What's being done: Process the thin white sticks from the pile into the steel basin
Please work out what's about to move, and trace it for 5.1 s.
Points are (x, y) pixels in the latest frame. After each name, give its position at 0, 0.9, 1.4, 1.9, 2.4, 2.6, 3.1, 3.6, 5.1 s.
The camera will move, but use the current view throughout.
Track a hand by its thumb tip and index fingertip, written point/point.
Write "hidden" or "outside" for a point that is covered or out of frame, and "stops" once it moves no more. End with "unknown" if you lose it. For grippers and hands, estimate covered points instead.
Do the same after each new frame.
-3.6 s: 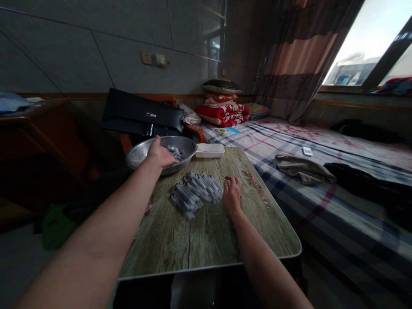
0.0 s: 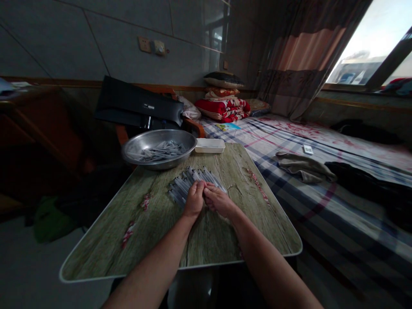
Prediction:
thin white stick: (204, 191) (204, 191) (201, 196) (201, 194) (202, 192) (200, 194) (199, 193) (197, 189) (199, 182)
left hand: (204, 179)/(209, 186) (203, 179)/(205, 188) (203, 180)/(205, 187) (202, 179)/(204, 187) (203, 179)/(205, 187) (203, 179)/(204, 185) (202, 179)/(203, 185) (200, 179)/(199, 178) (200, 178)/(202, 181)
right hand: (203, 188)/(202, 193) (203, 189)/(206, 196) (204, 190)/(207, 195) (202, 188)/(205, 196) (204, 189)/(207, 196) (201, 189)/(203, 193) (203, 190)/(204, 197) (211, 189)/(210, 188) (209, 186)/(212, 186)

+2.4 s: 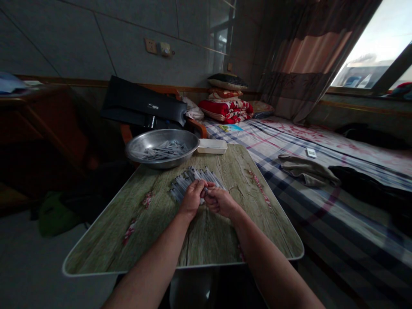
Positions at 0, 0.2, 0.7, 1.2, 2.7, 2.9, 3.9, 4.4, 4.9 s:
thin white stick: (203, 192) (202, 194) (200, 192) (198, 188) (200, 182) (200, 182) (198, 182) (170, 179) (199, 187)
left hand: (204, 179)/(206, 187) (205, 179)/(206, 185) (204, 179)/(205, 185) (202, 179)/(200, 178) (201, 177)/(203, 181) (202, 178)/(204, 182) (201, 177)/(203, 182) (175, 174)/(178, 175) (198, 176)/(197, 186)
right hand: (205, 189)/(208, 196) (203, 189)/(204, 193) (204, 189)/(205, 197) (212, 189)/(211, 188) (210, 186)/(213, 186) (211, 182)/(213, 189) (210, 185)/(211, 187) (218, 184)/(223, 188) (212, 191)/(211, 188)

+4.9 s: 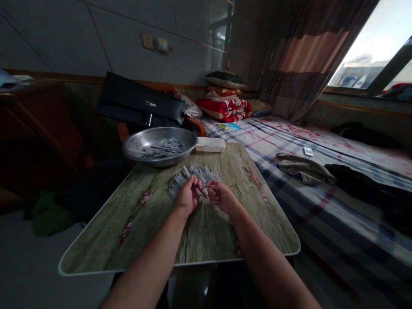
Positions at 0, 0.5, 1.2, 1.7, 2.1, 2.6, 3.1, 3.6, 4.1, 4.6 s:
thin white stick: (198, 185) (206, 188) (206, 193) (186, 178) hidden hidden hidden hidden hidden hidden
thin white stick: hidden hidden hidden hidden hidden hidden (204, 182) (202, 190) stops
left hand: (197, 174)/(196, 184) (205, 183)/(209, 179) (205, 185)/(207, 184) (187, 171)/(185, 168) unknown
right hand: (210, 189)/(210, 186) (214, 183)/(212, 177) (223, 177)/(223, 170) (222, 178)/(221, 172) (214, 184)/(213, 182) (205, 196)/(207, 196) (206, 190)/(204, 188) (203, 187)/(204, 191) (201, 186)/(198, 190) (201, 188)/(202, 192)

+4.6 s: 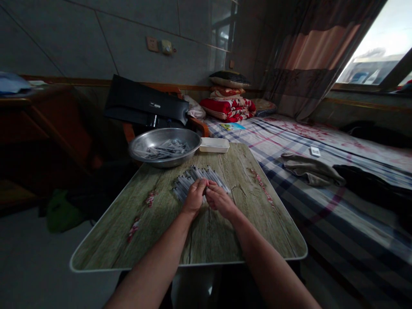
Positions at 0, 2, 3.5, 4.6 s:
thin white stick: (205, 192) (204, 193) (206, 194) (198, 199)
left hand: (206, 178)/(207, 186) (207, 178)/(207, 185) (207, 178)/(209, 186) (212, 190)/(211, 188)
right hand: (204, 189)/(206, 193) (203, 188)/(200, 188) (207, 187)/(209, 194) (218, 178)/(221, 190)

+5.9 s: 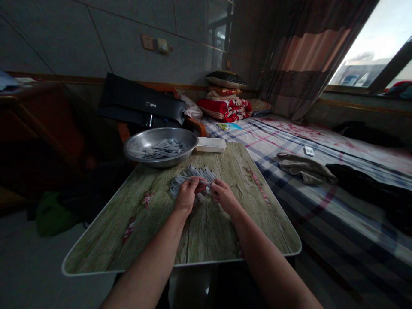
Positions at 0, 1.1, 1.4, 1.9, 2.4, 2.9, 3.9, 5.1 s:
thin white stick: (199, 180) (199, 180) (198, 180) (197, 181) (166, 180) (195, 190) (209, 188) (181, 148)
left hand: (200, 176)/(201, 180) (200, 177)/(201, 180) (199, 176)/(199, 180) (199, 177)/(200, 182) (169, 173)/(172, 176) (197, 181)/(197, 179) (207, 188)/(209, 182) (190, 156)/(187, 149)
right hand: (210, 184)/(213, 187) (210, 181)/(212, 189) (212, 178)/(210, 188) (210, 189)/(211, 190) (220, 182)/(223, 184) (216, 189)/(217, 183) (218, 187)/(213, 179) (225, 185)/(221, 180)

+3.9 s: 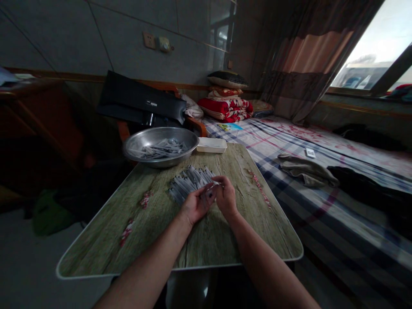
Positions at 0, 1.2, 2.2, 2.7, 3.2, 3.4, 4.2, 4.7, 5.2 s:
thin white stick: (210, 190) (182, 148) hidden hidden hidden hidden hidden hidden hidden
thin white stick: hidden hidden (216, 179) (215, 183) (219, 184) (211, 178) (203, 192) (189, 200) (199, 186)
left hand: (208, 189)/(210, 183) (191, 156)/(188, 150) unknown
right hand: (219, 188)/(214, 181) (226, 186)/(222, 181) (222, 187)/(221, 182) (217, 182)/(216, 180) (219, 180)/(217, 185) (217, 182)/(215, 187) (204, 190)/(204, 194) (216, 178)/(215, 188) (214, 180)/(218, 191)

